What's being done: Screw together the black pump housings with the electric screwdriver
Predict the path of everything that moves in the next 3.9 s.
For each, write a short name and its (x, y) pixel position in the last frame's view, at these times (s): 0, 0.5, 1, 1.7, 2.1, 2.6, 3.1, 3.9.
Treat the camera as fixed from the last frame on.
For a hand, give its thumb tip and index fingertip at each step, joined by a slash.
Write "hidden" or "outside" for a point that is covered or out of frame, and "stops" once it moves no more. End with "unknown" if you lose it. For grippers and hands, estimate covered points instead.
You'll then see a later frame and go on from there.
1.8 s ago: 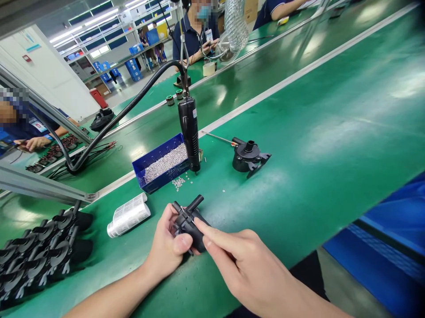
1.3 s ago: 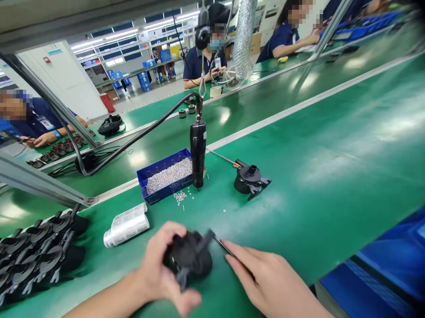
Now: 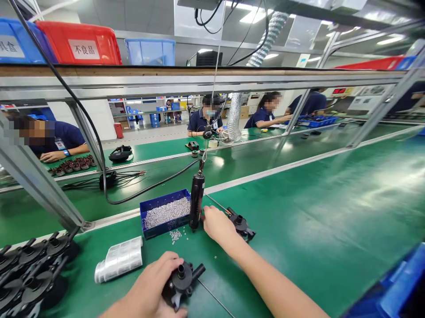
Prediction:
black pump housing: (179, 284) (180, 278) (183, 278) (181, 276) (178, 274) (181, 272) (180, 276) (198, 313)
left hand: (179, 317)/(184, 264) (133, 287)/(145, 282) (148, 274)/(157, 285) (182, 294)/(193, 282) (181, 290)/(194, 279) (190, 299)/(196, 285) (172, 278)/(178, 262) outside
right hand: (204, 220)/(206, 218) (209, 231)/(203, 226) (192, 266)/(190, 273) (195, 267)/(196, 276) (204, 276)/(193, 267) (197, 253)/(195, 257) (195, 269)/(176, 252) (178, 243)/(177, 245)

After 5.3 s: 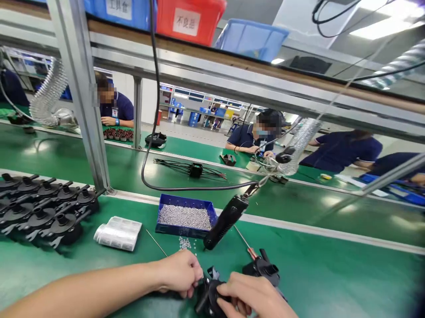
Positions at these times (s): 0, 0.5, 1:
black pump housing: (211, 298) (211, 295) (202, 284)
left hand: (202, 278)/(197, 283) (208, 279)/(198, 282) (202, 297)/(193, 281)

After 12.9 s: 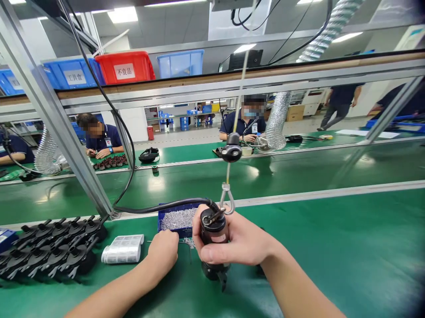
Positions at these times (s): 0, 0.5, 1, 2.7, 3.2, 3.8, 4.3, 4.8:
black pump housing: (214, 270) (214, 270) (214, 270) (214, 270) (214, 270) (211, 265) (211, 263) (218, 259)
black electric screwdriver: (214, 238) (217, 239) (239, 224) (219, 226) (220, 220) (219, 223) (220, 223) (220, 217)
right hand: (201, 260)/(197, 237) (200, 252)/(200, 234) (217, 229)/(217, 218) (210, 222)/(212, 211) (206, 211)/(211, 206) (209, 211)/(213, 204) (205, 215)/(209, 207) (207, 209)/(212, 203)

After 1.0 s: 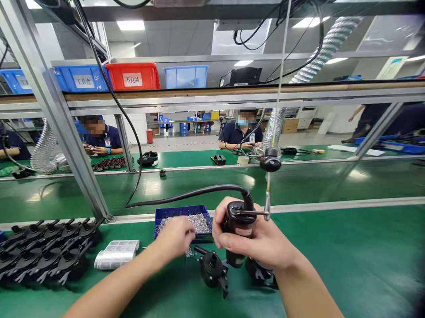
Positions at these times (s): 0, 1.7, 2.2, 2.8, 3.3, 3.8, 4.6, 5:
black pump housing: (212, 269) (212, 269) (212, 269) (209, 273) (210, 271) (216, 268) (220, 268) (221, 269)
black electric screwdriver: (238, 233) (218, 234) (219, 228) (219, 231) (219, 231) (219, 225) stops
right hand: (217, 237)/(217, 226) (209, 230)/(212, 219) (206, 219)/(210, 214) (208, 218)/(212, 212) (205, 222)/(209, 215) (207, 217)/(212, 210) (201, 213)/(207, 208) (199, 217)/(203, 209)

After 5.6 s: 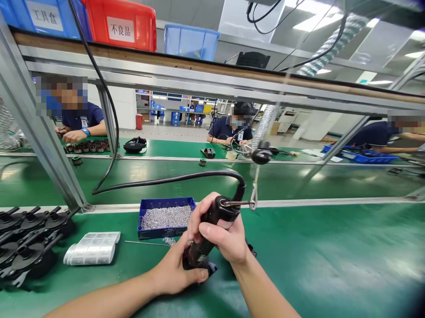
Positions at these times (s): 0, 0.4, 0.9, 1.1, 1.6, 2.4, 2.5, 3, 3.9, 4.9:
black pump housing: (199, 268) (194, 268) (194, 261) (196, 257) (200, 253) (198, 261) (196, 258) (196, 257) (195, 265) (195, 267)
black electric screwdriver: (211, 231) (211, 236) (220, 228) (239, 219) (227, 214) (235, 225) (230, 227) (228, 234) (213, 217) (208, 218)
left hand: (211, 276)/(205, 238) (211, 278)/(208, 234) (208, 278)/(201, 237) (206, 276)/(197, 231) (209, 276)/(200, 234) (207, 299)/(197, 228) (203, 293)/(199, 230) (203, 290)/(202, 234) (209, 306)/(199, 240) (206, 304)/(199, 249)
right hand: (199, 228)/(201, 216) (191, 243)/(196, 232) (207, 221)/(213, 211) (223, 212)/(230, 204) (211, 218)/(216, 211) (225, 221)/(228, 213) (224, 231)/(225, 219) (215, 252)/(217, 243) (204, 207)/(208, 204) (194, 217)/(200, 214)

